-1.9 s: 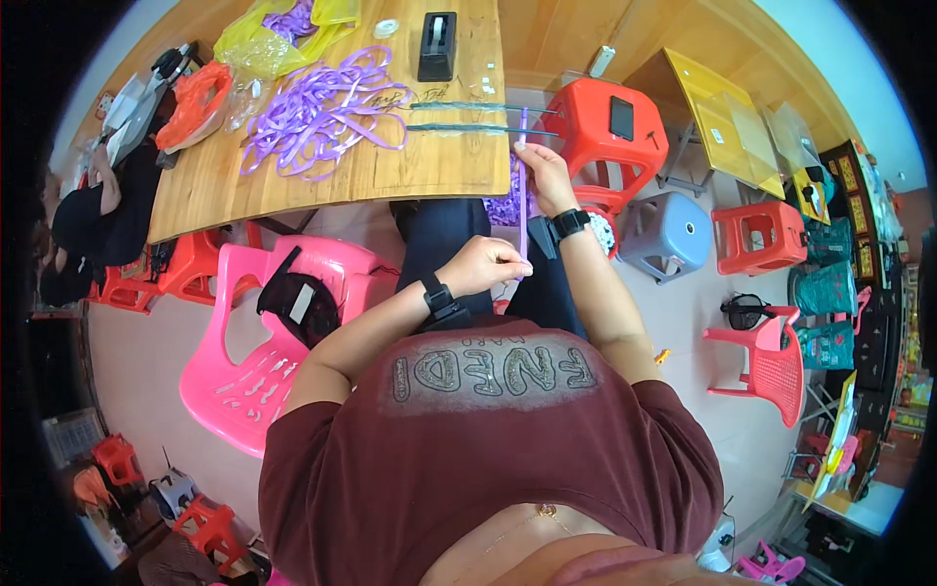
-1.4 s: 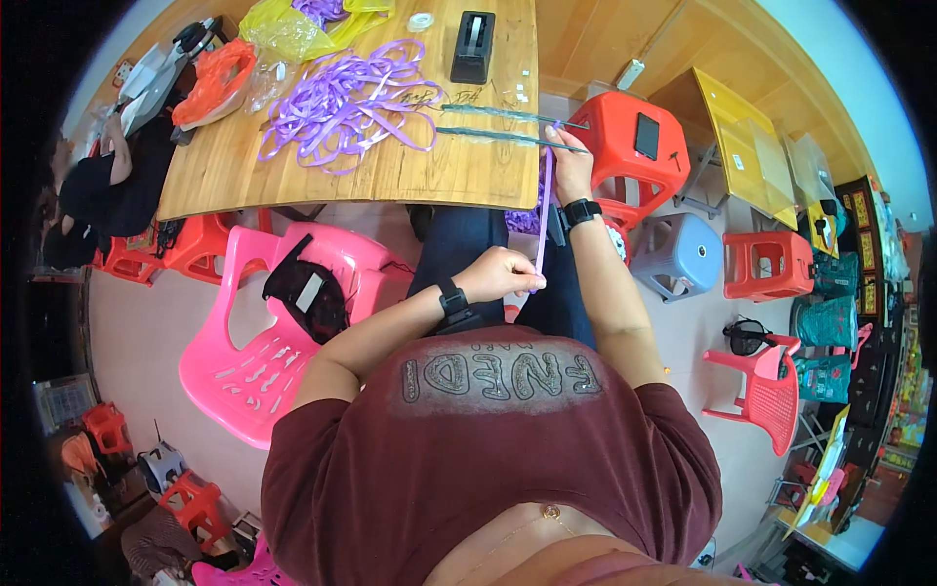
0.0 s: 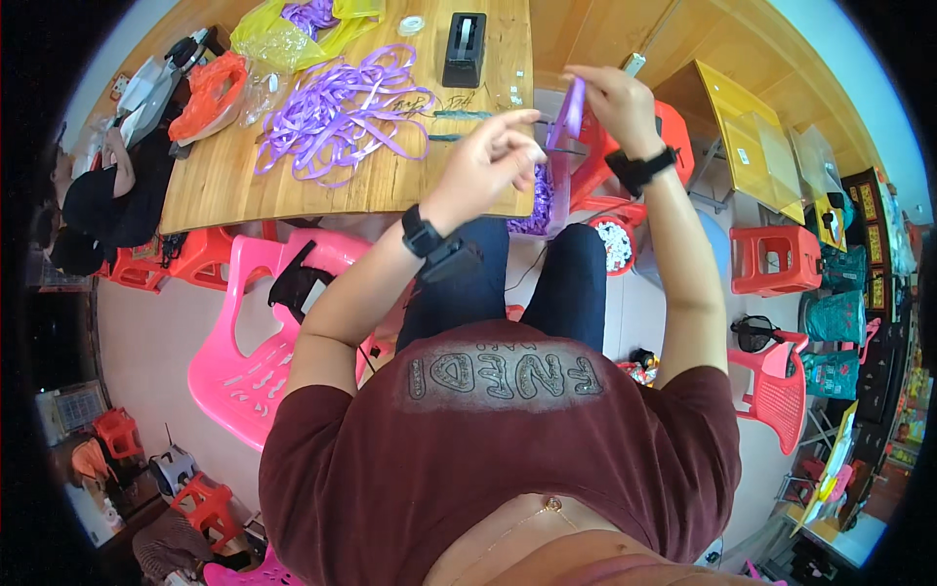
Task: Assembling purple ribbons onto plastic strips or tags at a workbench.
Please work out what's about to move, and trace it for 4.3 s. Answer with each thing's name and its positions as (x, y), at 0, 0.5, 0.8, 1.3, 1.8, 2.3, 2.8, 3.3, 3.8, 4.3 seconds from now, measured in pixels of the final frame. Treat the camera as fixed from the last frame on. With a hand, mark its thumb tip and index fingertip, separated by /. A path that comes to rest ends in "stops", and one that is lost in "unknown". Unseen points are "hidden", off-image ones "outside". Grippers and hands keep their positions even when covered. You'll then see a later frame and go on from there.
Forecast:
purple ribbon strip: (572, 110) (548, 125) (552, 139) (547, 149) (545, 174) (550, 127) (549, 126) (552, 140) stops
left hand: (533, 156)/(539, 125) (549, 129)/(550, 125) (548, 123)/(546, 125) (550, 122)/(543, 122) (549, 121)/(545, 120) (543, 111)/(541, 110) (548, 116)/(543, 114) (549, 122)/(542, 125) (550, 123)/(544, 122) (546, 134)/(540, 146)
right hand: (583, 86)/(569, 76) (549, 111)/(551, 114) (555, 152)/(553, 144) (534, 174)/(536, 187) (538, 228)/(532, 235) (571, 121)/(568, 105) (551, 105)/(546, 100) (548, 150)/(539, 136) (550, 155)/(541, 158) (548, 153)/(541, 158)

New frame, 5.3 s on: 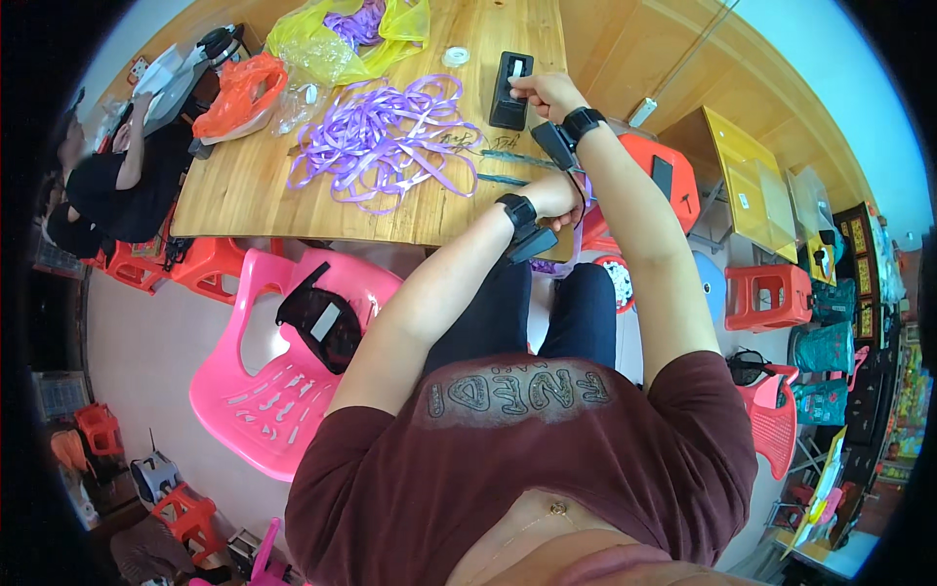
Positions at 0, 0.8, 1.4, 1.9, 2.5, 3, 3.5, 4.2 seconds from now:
right hand: (511, 81)/(517, 91) (546, 131)/(548, 143) (589, 180)/(592, 178) (587, 180)/(587, 171) (607, 166)/(599, 172) (585, 186)/(577, 186) (596, 165)/(574, 179) (588, 178)/(591, 181)

